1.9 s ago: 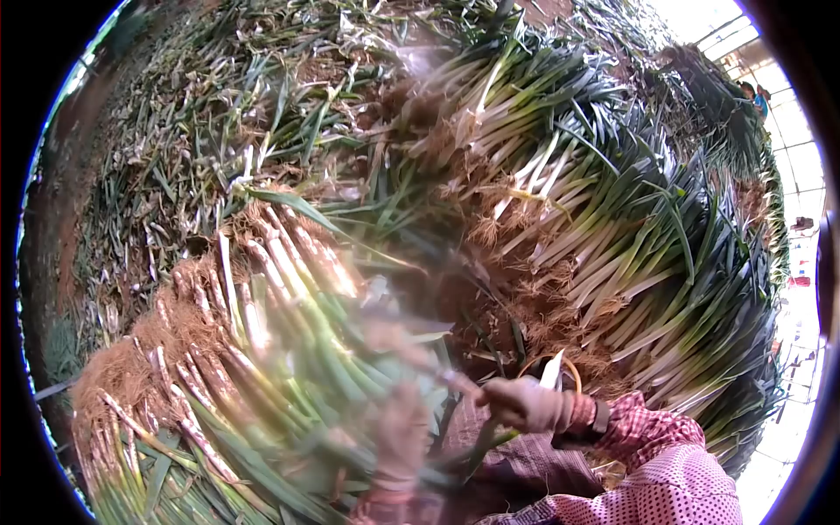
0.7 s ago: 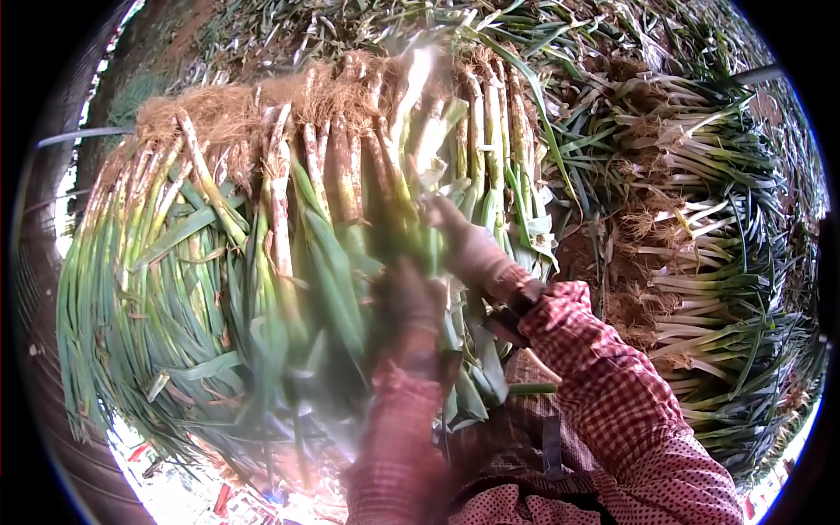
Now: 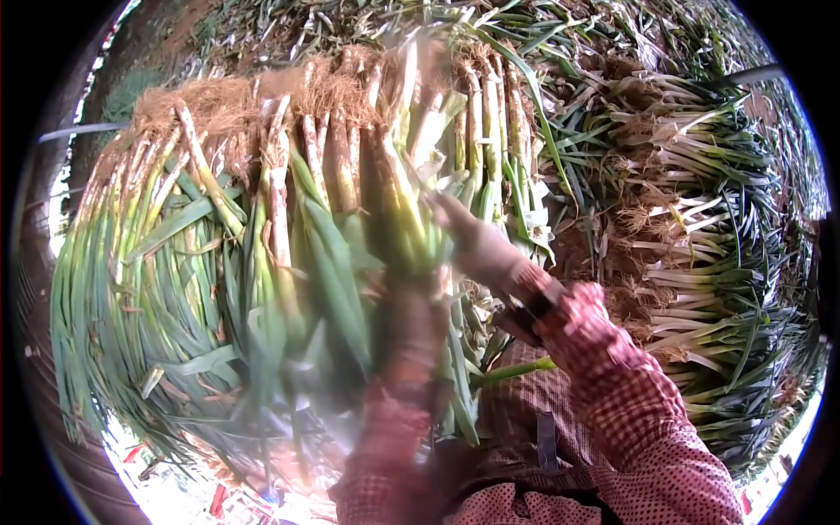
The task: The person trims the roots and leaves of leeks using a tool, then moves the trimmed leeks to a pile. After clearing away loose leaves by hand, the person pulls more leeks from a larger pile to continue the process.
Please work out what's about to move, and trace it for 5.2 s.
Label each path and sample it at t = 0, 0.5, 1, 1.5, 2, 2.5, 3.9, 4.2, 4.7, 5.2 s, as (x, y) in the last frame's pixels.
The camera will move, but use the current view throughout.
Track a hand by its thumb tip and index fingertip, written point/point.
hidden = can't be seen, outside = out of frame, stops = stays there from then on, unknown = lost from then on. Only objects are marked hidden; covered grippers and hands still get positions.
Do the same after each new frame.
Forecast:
small trimming knife: (428, 197) (414, 228) (492, 279) (469, 204) (414, 280) (447, 268) (355, 242) (389, 277) (363, 214) (460, 273)
small bunch of leeks: (409, 217) (400, 206) (438, 195) (449, 197) (459, 195) stops
leek with roots: hidden hidden hidden (359, 178) (346, 197) (389, 206) (371, 205) (371, 205) (363, 196) (421, 211)
leek with roots: hidden hidden hidden hidden hidden hidden (328, 189) (332, 214) (333, 200) (373, 193)
left hand: (436, 298)/(424, 276) (433, 271)/(418, 258) (466, 270)/(435, 255) (469, 267)/(448, 248) (386, 250)/(363, 241) (400, 238)/(389, 231) (329, 221)/(321, 225) (390, 278)/(360, 276) (408, 342)/(385, 331) (446, 310)/(416, 296)
right hand: (458, 243)/(444, 194) (440, 274)/(430, 229) (533, 352)/(520, 288) (492, 250)/(484, 199) (465, 332)/(436, 272) (480, 315)/(458, 257) (392, 293)/(372, 238) (429, 328)/(406, 269) (404, 264)/(385, 209) (485, 331)/(475, 268)

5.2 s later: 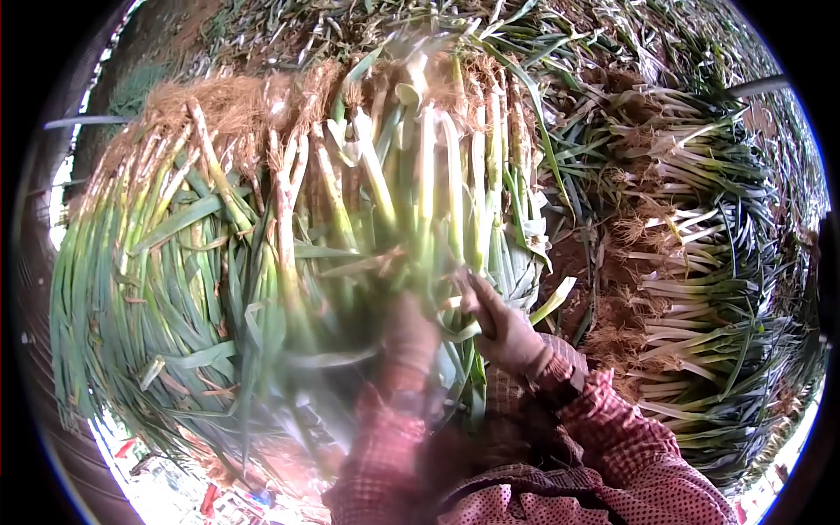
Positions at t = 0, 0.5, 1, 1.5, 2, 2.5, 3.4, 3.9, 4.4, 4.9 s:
small trimming knife: (461, 277) (442, 210) (408, 294) (344, 189) (470, 282) (435, 259) (409, 231) (338, 266) (330, 262) (417, 323)
leek with roots: (425, 217) (418, 212) (454, 235) (470, 219) stops
leek with roots: (382, 203) (382, 203) (382, 203) (365, 172) (420, 191) (411, 218) stops
leek with roots: (339, 210) (339, 210) (339, 210) (339, 210) (339, 210) (387, 203) (380, 211) (376, 205) stops
leek with roots: (286, 236) (286, 236) (286, 236) (286, 236) (286, 236) (286, 236) (286, 236) (289, 255) (306, 244) (359, 234)
left hand: (446, 312)/(417, 298) (423, 314)/(401, 293) (459, 342)/(445, 317) (373, 247)/(350, 246) (431, 257)/(410, 251) (383, 240)/(401, 239) (399, 271)/(364, 247) (320, 314)/(315, 313) (347, 303)/(317, 310) (388, 309)/(366, 304)
right hand: (483, 332)/(475, 272) (460, 273)/(456, 216) (462, 341)/(430, 284) (368, 238)/(349, 188) (503, 347)/(488, 285) (473, 314)/(455, 256) (448, 285)/(428, 223) (421, 328)/(378, 279) (399, 331)/(375, 277) (471, 381)/(441, 321)

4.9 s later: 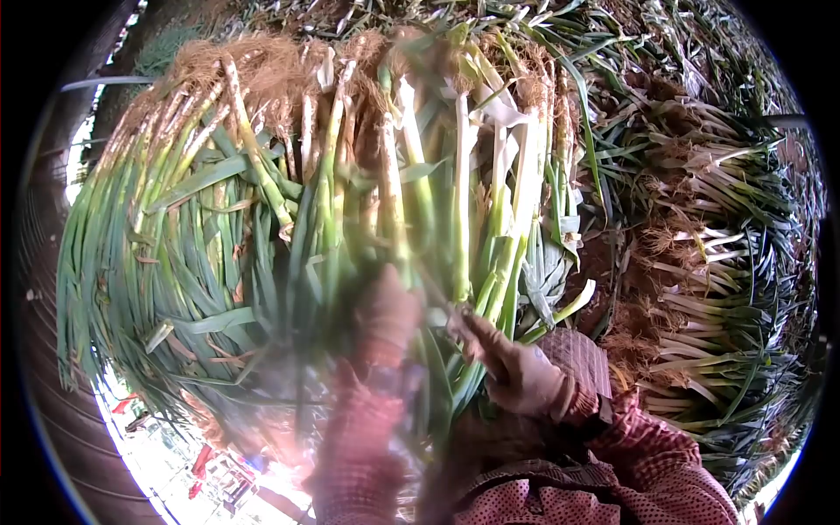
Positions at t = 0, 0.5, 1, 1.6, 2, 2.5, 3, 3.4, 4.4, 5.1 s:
small trimming knife: (449, 310) (412, 185) (446, 170) (374, 241) (379, 256) (391, 221) (313, 257) (358, 268) (333, 271) (374, 299)
leek with roots: (395, 210) (387, 198) (433, 197) (421, 214) stops
slender leek with roots: (328, 177) (328, 177) (328, 177) (332, 171) (314, 197) (360, 239) (325, 231) (325, 231) (325, 231) hidden
leek with roots: (257, 160) (257, 160) (257, 160) (257, 160) (257, 160) (257, 160) (283, 175) (326, 185) (396, 233) (396, 233)
bunch of peeled leeks: hidden hidden hidden hidden hidden hidden hidden hidden (317, 230) (352, 217)
left hand: (418, 290)/(394, 283) (401, 294)/(390, 278) (432, 308)/(430, 290) (353, 231)/(338, 225) (376, 277)/(356, 267) (423, 335)/(410, 326) (302, 227)/(283, 218) (332, 260)/(319, 237) (350, 284)/(346, 286) (357, 258)/(338, 247)
right hand: (497, 375)/(475, 310) (449, 248)/(443, 187) (461, 219)/(458, 164) (421, 283)/(407, 226) (423, 308)/(406, 252) (430, 272)/(411, 215) (365, 309)/(341, 255) (399, 317)/(376, 256) (400, 321)/(360, 268) (421, 338)/(394, 276)

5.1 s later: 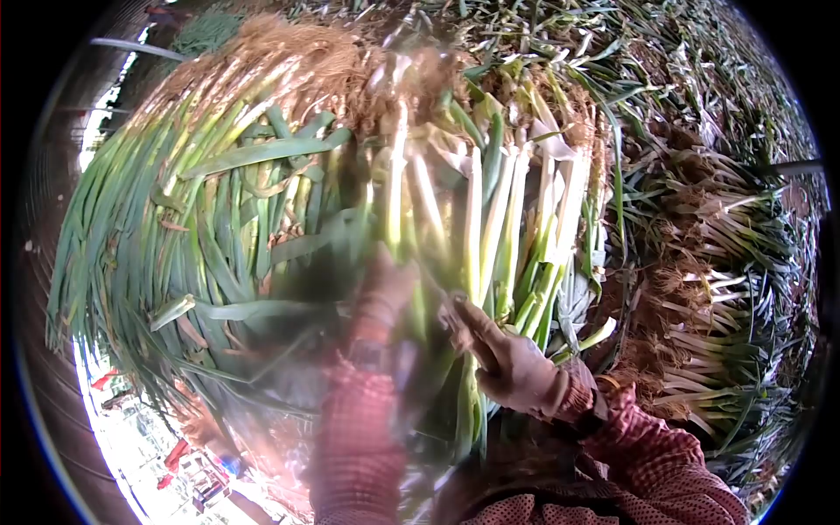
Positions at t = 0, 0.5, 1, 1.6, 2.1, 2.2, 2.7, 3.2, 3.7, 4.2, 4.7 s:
small trimming knife: (442, 302) (470, 252) (423, 253) (466, 304) (435, 205) (433, 200) (446, 212) (492, 229) (529, 222) (400, 274) (513, 257)
bunch of peeled leeks: (409, 223) (441, 227) (427, 221) (432, 232) (433, 235) (432, 233) (440, 228) (469, 227) (561, 226) (562, 236) (562, 236)
thick leek with long leaves: hidden hidden hidden hidden hidden hidden hidden hidden (381, 192) (365, 207) (485, 241)
left hand: (411, 264)/(389, 251) (484, 298)/(472, 276) (386, 229)/(380, 226) (443, 283)/(433, 287) (453, 316)/(439, 307) (455, 316)/(436, 295) (459, 324)/(442, 293) (501, 287)/(475, 261) (580, 315)/(567, 286) (380, 256)/(361, 255) (475, 307)/(478, 289)
right hand: (483, 345)/(468, 281) (511, 308)/(486, 249) (489, 319)/(454, 257) (517, 362)/(490, 304) (482, 262)/(456, 206) (480, 264)/(451, 213) (504, 273)/(469, 219) (542, 287)/(516, 231) (557, 283)/(550, 219) (451, 320)/(421, 269) (531, 320)/(524, 251)

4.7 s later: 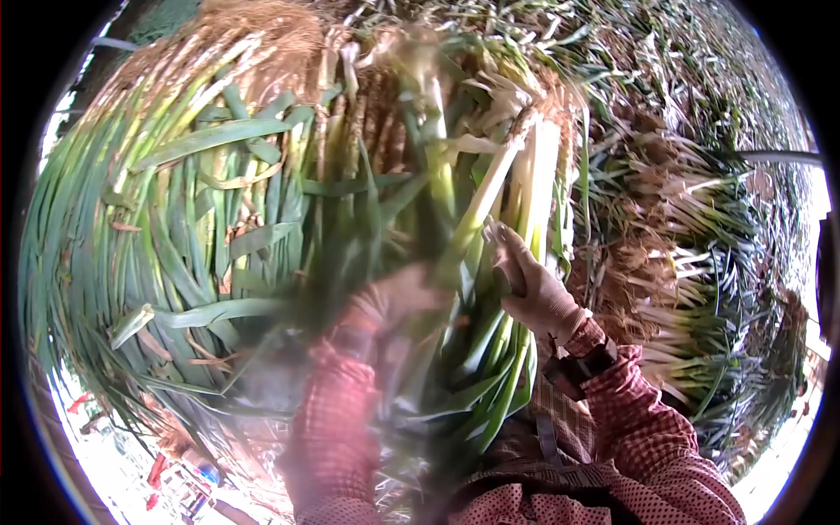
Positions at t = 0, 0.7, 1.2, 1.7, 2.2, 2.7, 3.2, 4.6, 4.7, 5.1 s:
small trimming knife: (493, 239) (493, 263) (494, 182) (480, 191) (459, 228) (403, 236) (371, 176) (384, 177) (398, 163) (385, 171)
thick leek with long leaves: (470, 223) (468, 195) (448, 183) (448, 36) (500, 198) stops
handful of leeks: hidden hidden hidden hidden (378, 176) (369, 189) (353, 198) (350, 203) stops
left hand: (457, 292)/(455, 273) (437, 246)/(417, 186) (424, 233)/(421, 210) (421, 38)/(415, 65) (415, 248)/(421, 247) (368, 228)/(350, 230) (374, 249)/(354, 251) (353, 270)/(344, 254) (350, 280)/(342, 268) (345, 281)/(337, 273)
right hand: (515, 302)/(503, 232) (525, 358)/(521, 275) (513, 253)/(513, 185) (523, 286)/(512, 203) (517, 291)/(481, 229) (469, 304)/(433, 245) (405, 235)/(383, 195) (413, 215)/(401, 170) (417, 204)/(409, 162) (412, 232)/(396, 181)

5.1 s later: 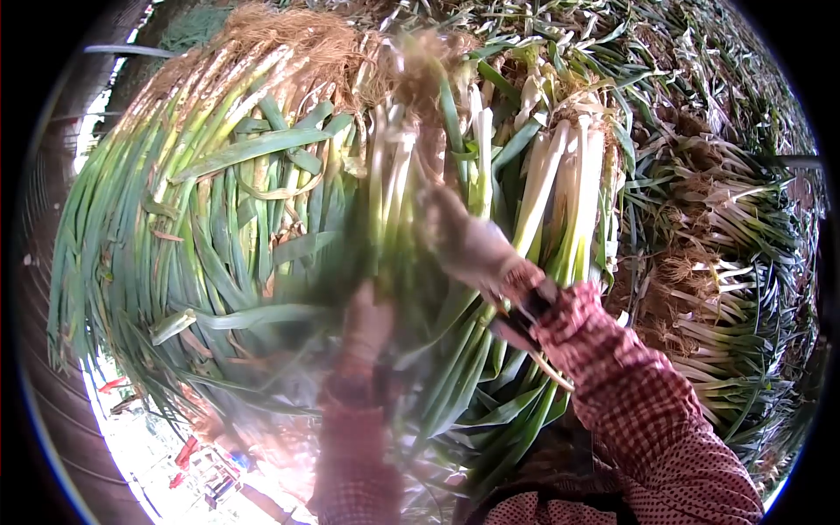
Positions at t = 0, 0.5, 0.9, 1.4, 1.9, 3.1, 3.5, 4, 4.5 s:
small trimming knife: (425, 184) (428, 247) (432, 192) (425, 185) (422, 174) (442, 193) (457, 236) (474, 254) (459, 264)
handful of leeks: (388, 217) (356, 216) (383, 204) (384, 221) (387, 227) (341, 239) (353, 221) (383, 209) (389, 203)
left hand: (386, 290)/(379, 281) (369, 267)/(362, 252) (418, 237)/(404, 238) (401, 287)/(384, 281) (395, 291)/(375, 281) (322, 338)/(315, 294) (424, 265)/(419, 263) (427, 246)/(413, 254) (430, 243)/(417, 236)
right hand: (452, 247)/(436, 194) (494, 315)/(460, 259) (467, 257)/(448, 219) (450, 254)/(432, 208) (445, 229)/(428, 182) (497, 266)/(467, 209) (505, 308)/(476, 245) (530, 319)/(509, 253) (511, 331)/(488, 270)

